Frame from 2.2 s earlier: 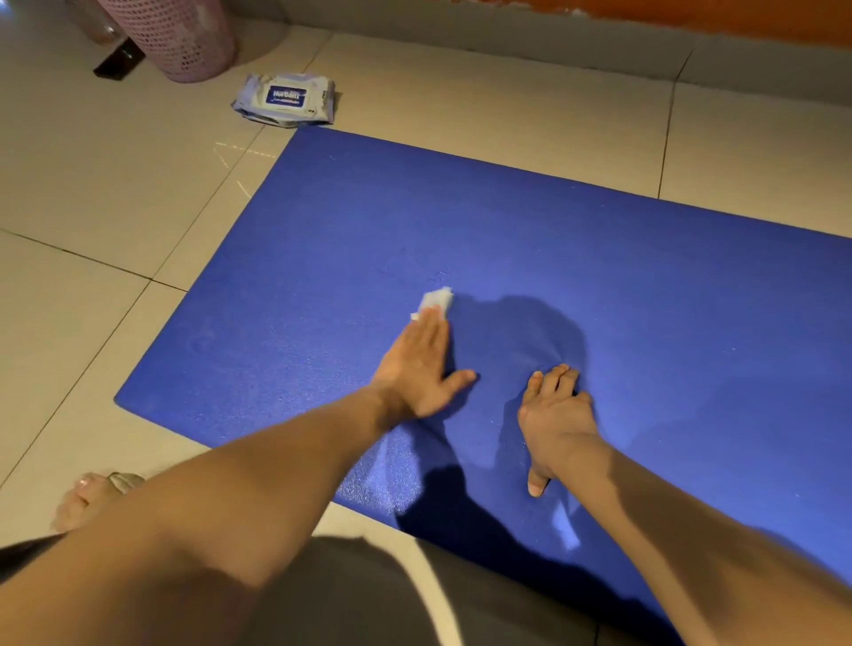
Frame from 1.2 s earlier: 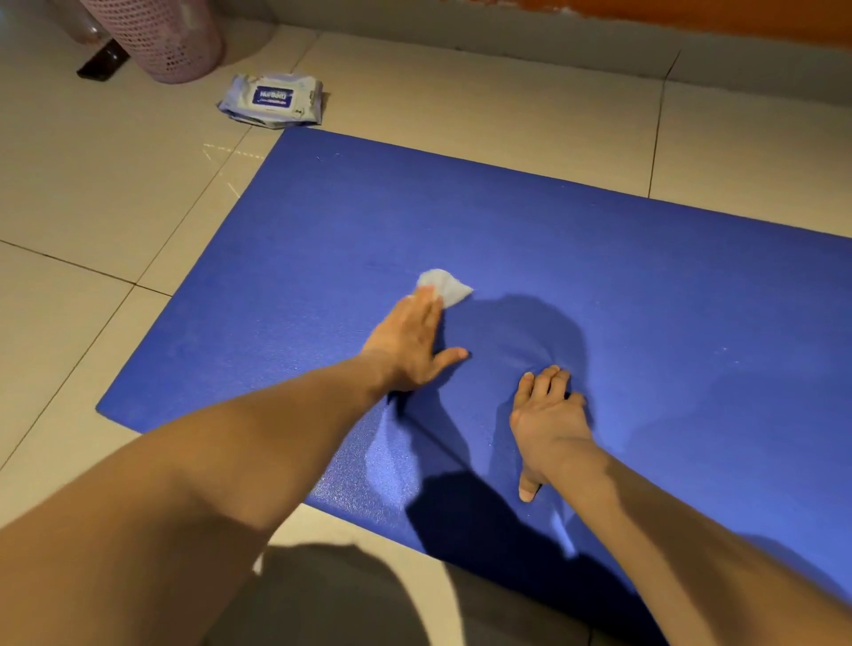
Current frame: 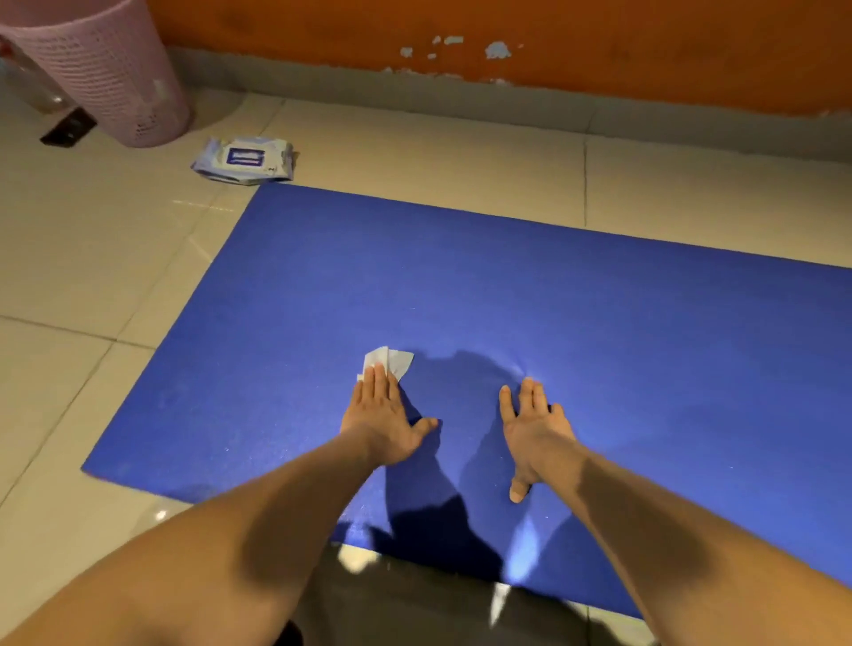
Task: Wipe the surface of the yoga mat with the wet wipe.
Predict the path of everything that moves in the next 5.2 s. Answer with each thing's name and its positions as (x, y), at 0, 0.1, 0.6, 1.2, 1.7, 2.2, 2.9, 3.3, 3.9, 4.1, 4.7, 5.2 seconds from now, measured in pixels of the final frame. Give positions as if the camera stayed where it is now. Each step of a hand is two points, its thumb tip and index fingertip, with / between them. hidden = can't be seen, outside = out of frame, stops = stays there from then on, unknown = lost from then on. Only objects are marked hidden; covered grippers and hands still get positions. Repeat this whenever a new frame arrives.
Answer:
white wet wipe: (386, 364) (392, 361) (424, 340) (561, 359) (492, 330) (436, 361) (437, 386) (538, 420) (527, 445) (483, 425) (449, 431) (504, 468)
left hand: (430, 415)/(384, 369) (438, 411)/(394, 366) (468, 391)/(419, 345) (583, 412)/(552, 364) (534, 376)/(489, 337) (482, 402)/(430, 371) (492, 431)/(431, 392) (563, 488)/(526, 423) (580, 527)/(522, 451) (527, 494)/(476, 443) (507, 492)/(448, 446) (567, 531)/(505, 479)
right hand: (511, 497)/(509, 382) (512, 494)/(509, 380) (596, 438)/(614, 349) (593, 442)/(606, 350) (593, 441)/(608, 350) (590, 443)/(609, 354) (596, 476)/(607, 382) (592, 488)/(606, 384) (589, 488)/(605, 382) (590, 489)/(606, 385) (588, 483)/(599, 393) (587, 486)/(598, 398)

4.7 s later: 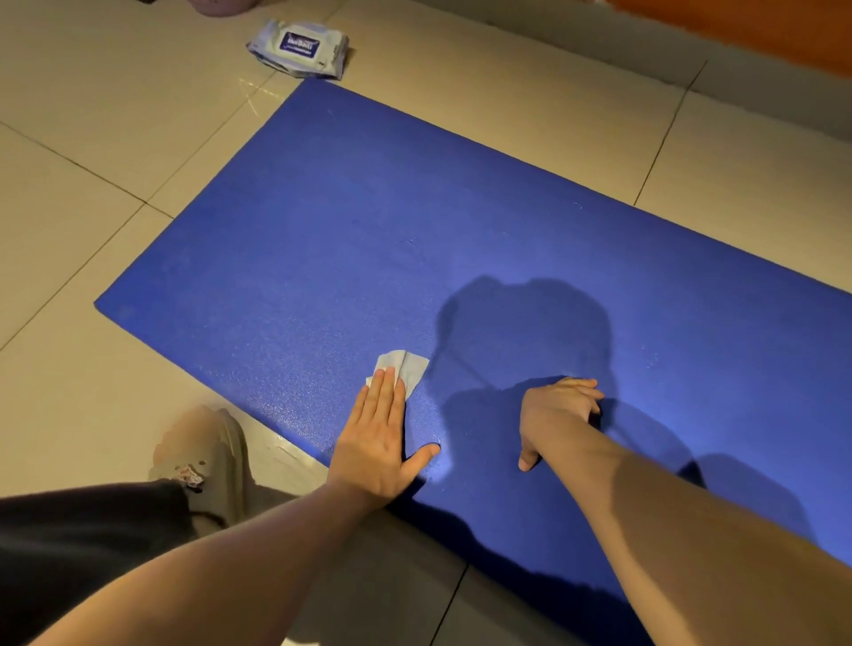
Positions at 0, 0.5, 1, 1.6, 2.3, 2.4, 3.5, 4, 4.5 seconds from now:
white wet wipe: (399, 369) (436, 418) (448, 423) (454, 433) (426, 430) (368, 412) (436, 510) (313, 436) (405, 495)
left hand: (433, 440)/(395, 381) (474, 491)/(435, 428) (488, 495)/(444, 429) (501, 519)/(455, 439) (459, 500)/(413, 433) (422, 465)/(365, 414) (513, 563)/(449, 502) (391, 462)/(323, 441) (481, 541)/(412, 504)
right hand: (519, 459)/(569, 380) (516, 461)/(567, 385) (524, 466)/(568, 376) (525, 467)/(565, 379) (529, 468)/(562, 383) (528, 468)/(562, 383) (558, 566)/(547, 446) (547, 576)/(547, 447) (544, 576)/(549, 445)

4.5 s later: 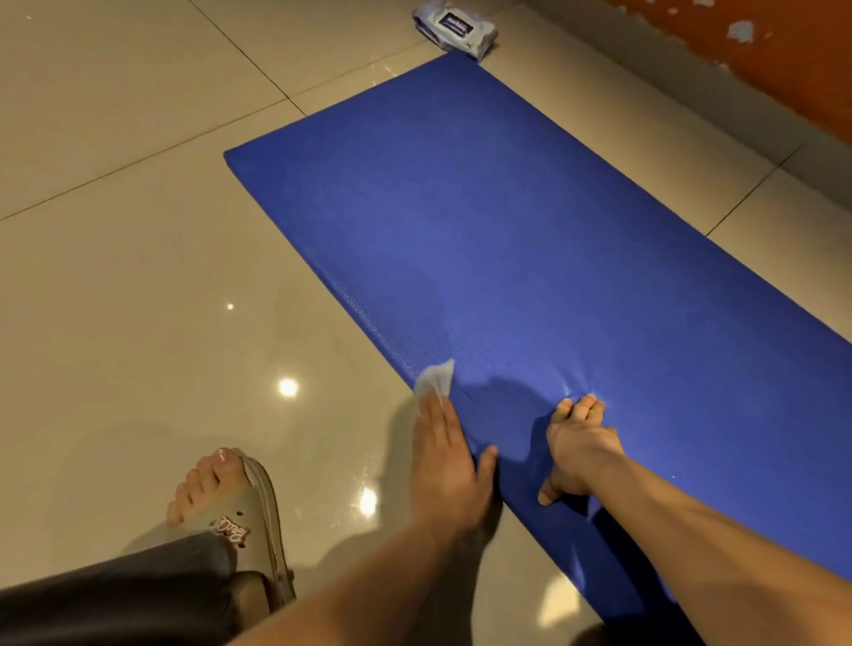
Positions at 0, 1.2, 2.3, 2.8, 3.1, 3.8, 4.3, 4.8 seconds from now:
white wet wipe: (435, 381) (520, 452) (471, 402) (517, 469) (515, 458) (540, 485) (561, 469) (511, 401)
left hand: (491, 440)/(438, 393) (537, 526)/(516, 457) (464, 410)/(459, 400) (521, 471)/(507, 483) (503, 461)/(492, 470) (527, 487)/(524, 484) (555, 473)/(548, 480) (502, 413)/(497, 423)
right hand: (533, 500)/(572, 394) (537, 495)/(571, 392) (579, 548)/(650, 462) (587, 551)/(656, 466) (593, 555)/(651, 468) (589, 549)/(635, 460) (588, 550)/(652, 462) (603, 558)/(648, 465)

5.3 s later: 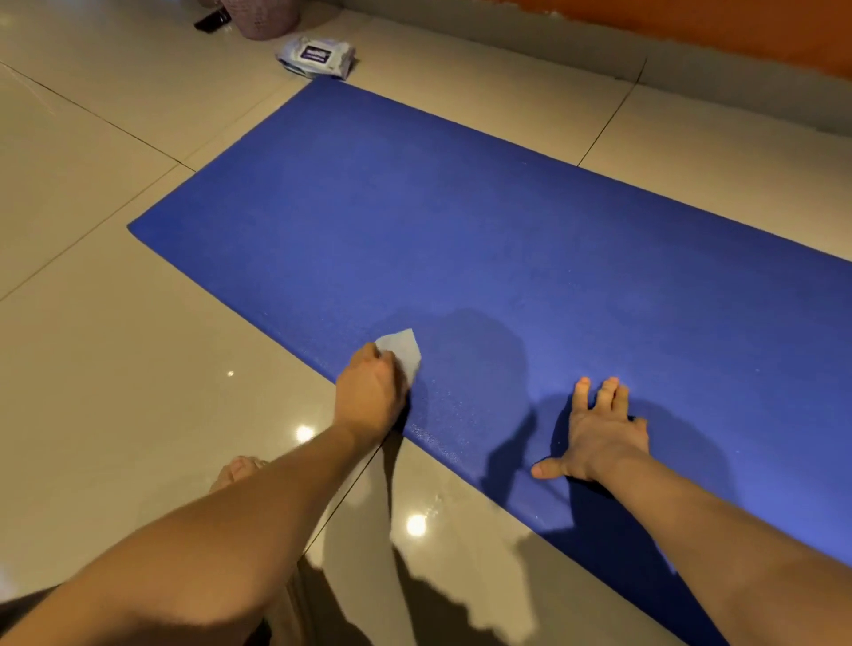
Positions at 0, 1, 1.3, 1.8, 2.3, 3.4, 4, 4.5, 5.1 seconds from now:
white wet wipe: (401, 354) (461, 358) (457, 352) (422, 321) (425, 311) (444, 289) (446, 259) (508, 304) (519, 295)
left hand: (396, 369)/(386, 373) (476, 418)/(452, 354) (486, 422)/(453, 359) (464, 371)/(418, 327) (456, 357)/(417, 309) (465, 326)/(436, 290) (466, 300)/(436, 259) (502, 361)/(494, 304) (515, 344)/(499, 294)
right hand: (527, 475)/(588, 377) (526, 474)/(589, 376) (525, 476)/(589, 375) (523, 477)/(590, 375) (522, 474)/(590, 374) (531, 415)/(584, 367) (543, 413)/(613, 344) stops

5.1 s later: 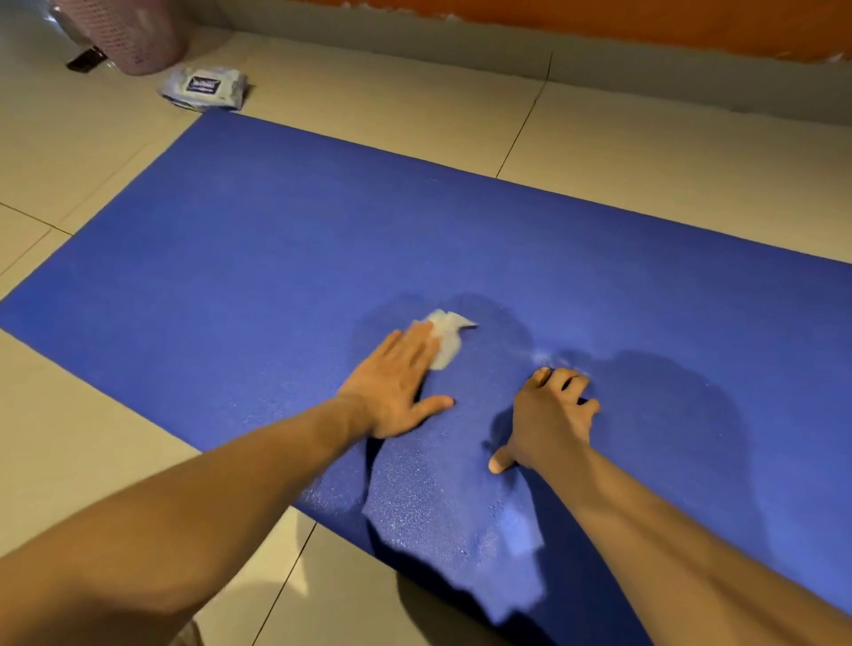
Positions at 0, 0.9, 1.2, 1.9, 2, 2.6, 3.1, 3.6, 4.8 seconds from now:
white wet wipe: (446, 336) (371, 278) (512, 358) (576, 380) (569, 390) (577, 403) (463, 372) (449, 387) (546, 467)
left hand: (448, 395)/(427, 335) (411, 313)/(363, 281) (507, 408)/(495, 353) (577, 439)/(556, 377) (560, 440)/(550, 381) (575, 469)/(560, 399) (508, 450)/(453, 370) (476, 460)/(436, 379) (574, 589)/(533, 473)
right hand: (485, 468)/(558, 374) (484, 465)/(552, 365) (488, 463)/(548, 366) (573, 494)/(641, 388) stops

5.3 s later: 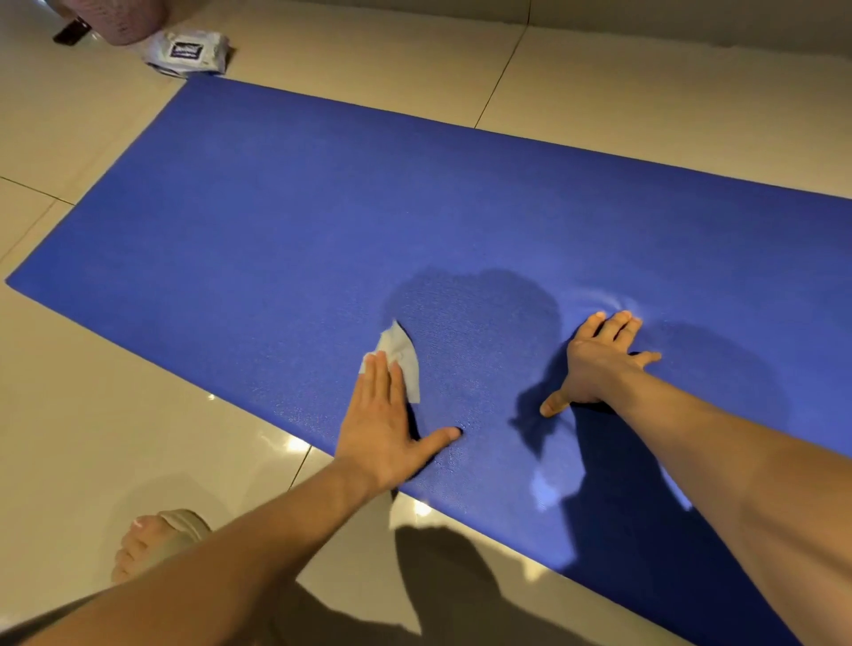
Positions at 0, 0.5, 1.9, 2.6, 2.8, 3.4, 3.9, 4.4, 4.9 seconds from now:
white wet wipe: (398, 358) (405, 377) (392, 420) (353, 434) (389, 459) (415, 470) (408, 458) (481, 504) (582, 533)
left hand: (456, 425)/(391, 357) (422, 449)/(392, 372) (437, 493)/(384, 420) (407, 479)/(347, 429) (455, 518)/(386, 467) (448, 514)/(411, 473) (395, 469)/(391, 461) (460, 522)/(459, 523) (567, 569)/(566, 594)
right hand: (534, 417)/(606, 318) (536, 418)/(605, 316) (538, 418)/(600, 316) (528, 486)/(553, 376) (528, 484)/(556, 373) (530, 489)/(564, 371) (539, 493)/(560, 415) (594, 566)/(645, 456) (602, 577)/(643, 454)

